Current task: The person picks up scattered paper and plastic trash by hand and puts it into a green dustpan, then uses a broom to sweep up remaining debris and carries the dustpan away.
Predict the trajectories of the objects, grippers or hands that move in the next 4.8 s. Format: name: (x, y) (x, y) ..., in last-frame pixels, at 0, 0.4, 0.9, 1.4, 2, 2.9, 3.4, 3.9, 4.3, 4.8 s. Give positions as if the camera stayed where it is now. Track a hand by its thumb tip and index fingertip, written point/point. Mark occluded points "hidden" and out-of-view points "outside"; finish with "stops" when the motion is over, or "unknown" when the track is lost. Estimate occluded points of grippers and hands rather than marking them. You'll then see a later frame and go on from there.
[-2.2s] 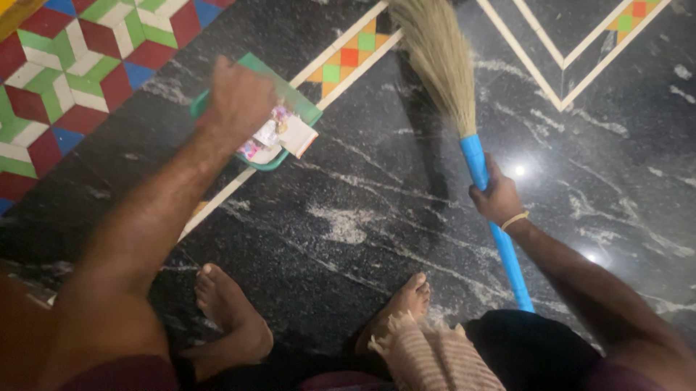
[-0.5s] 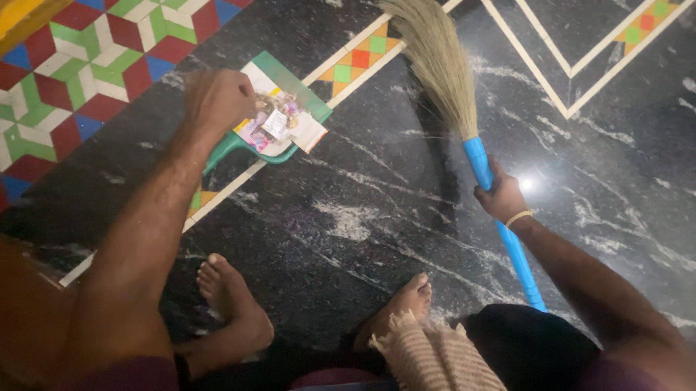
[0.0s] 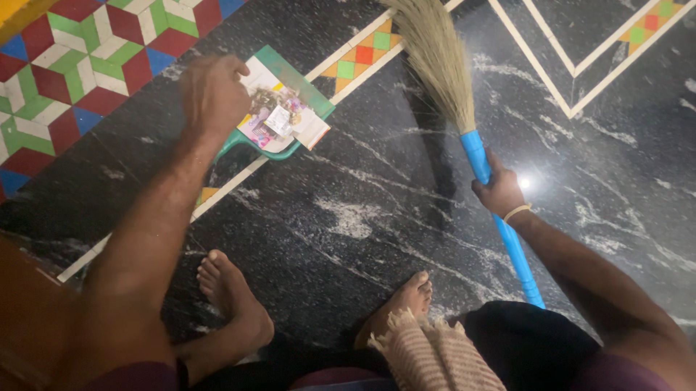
green dustpan with paper trash: (270, 109) (270, 109) (261, 90) (190, 12) outside outside outside outside outside outside
grass broom with blue handle: (470, 136) (485, 138) (485, 132) (483, 180) (427, 127) (402, 144) (390, 112) (519, 141) (461, 58) outside
left hand: (240, 74)/(241, 69) (233, 107)/(221, 118) (238, 102)/(232, 137) (138, 4)/(161, 47) outside/(65, 12) outside/(38, 4) outside outside/(59, 2) outside/(69, 8) outside/(55, 27)
right hand: (476, 185)/(490, 150) (481, 186)/(495, 157) (483, 180)/(498, 151) (491, 210)/(496, 188) (444, 161)/(451, 134) (420, 184)/(428, 151) (399, 145)/(407, 128) (497, 167)/(508, 166) (457, 99)/(475, 83) (449, 28)/(467, 15)

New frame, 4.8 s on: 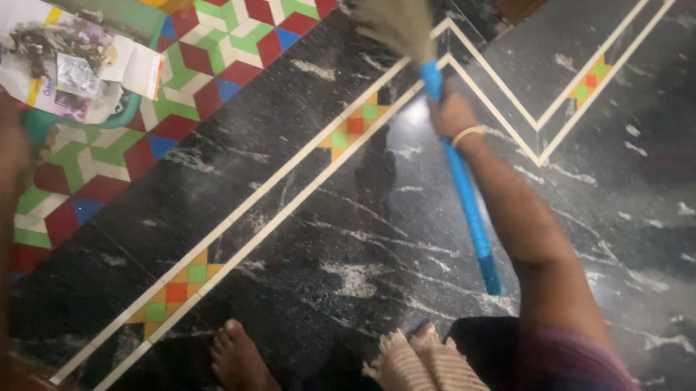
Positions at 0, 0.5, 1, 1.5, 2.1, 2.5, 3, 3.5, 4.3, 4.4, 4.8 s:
green dustpan with paper trash: (67, 63) (71, 68) (71, 67) (45, 84) (15, 83) (17, 82) (26, 75) outside hidden hidden hidden
grass broom with blue handle: (430, 66) (386, 71) (337, 65) (446, 167) (373, 71) (314, 118) (358, 77) (465, 141) (133, 42) (245, 154) outside
left hand: (15, 91)/(58, 123) (7, 91)/(52, 122) (3, 77)/(43, 109) outside/(43, 119) outside outside outside outside unknown
right hand: (432, 102)/(445, 89) (391, 103)/(404, 82) (348, 94)/(354, 71) (430, 188)/(452, 174) (369, 103)/(383, 90) (330, 149)/(336, 120) (361, 114)/(372, 105) (439, 233)/(438, 238) (76, 331)/(147, 248) (137, 303)/(163, 275) outside

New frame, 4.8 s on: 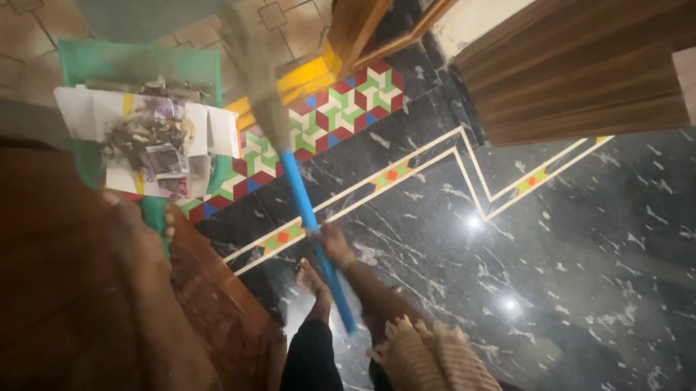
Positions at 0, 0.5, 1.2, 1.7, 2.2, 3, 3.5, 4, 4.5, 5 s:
green dustpan with paper trash: (147, 130) (135, 130) (114, 203) (132, 256) (129, 249) (146, 231) (138, 233) (175, 207) (171, 172) (106, 63)
grass broom with blue handle: (287, 156) (247, 151) (287, 128) (244, 192) (209, 170) (346, 102) (451, 173) (334, 146) (292, 146) (264, 144)
left hand: (107, 191)/(156, 199) (96, 198)/(149, 212) (87, 286)/(140, 275) (111, 353)/(173, 326) (109, 356)/(176, 328) (119, 329)/(185, 306) (114, 332)/(182, 312) (148, 305)/(206, 294) (123, 263)/(177, 260) (45, 145)/(109, 163)
right hand: (309, 230)/(312, 215) (278, 217)/(278, 214) (309, 218)/(312, 193) (277, 231)/(273, 218) (254, 196)/(245, 180) (348, 184)/(348, 162) (425, 183)/(426, 187) (363, 208)/(359, 197) (329, 206)/(325, 194) (294, 175)/(297, 176)

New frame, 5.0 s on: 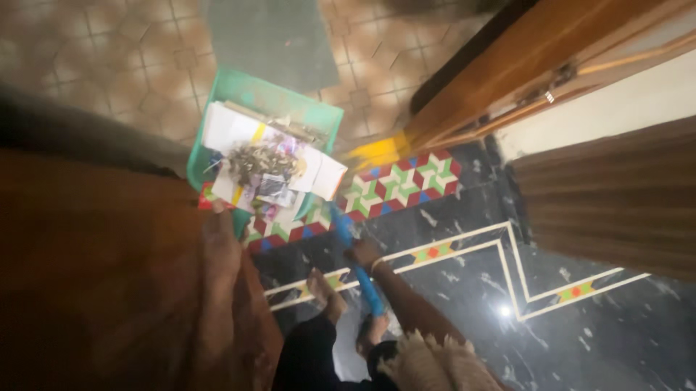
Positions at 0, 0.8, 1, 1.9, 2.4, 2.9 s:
green dustpan with paper trash: (263, 154) (212, 118) (204, 70) outside outside outside
grass broom with blue handle: (334, 209) (276, 193) (323, 117) (332, 4) outside outside
left hand: (215, 203)/(241, 218) (213, 181)/(202, 178) (213, 145)/(191, 133) outside outside outside
right hand: (352, 239)/(353, 240) (328, 222)/(322, 216) (345, 163)/(344, 151) (368, 53)/(365, 50) outside outside

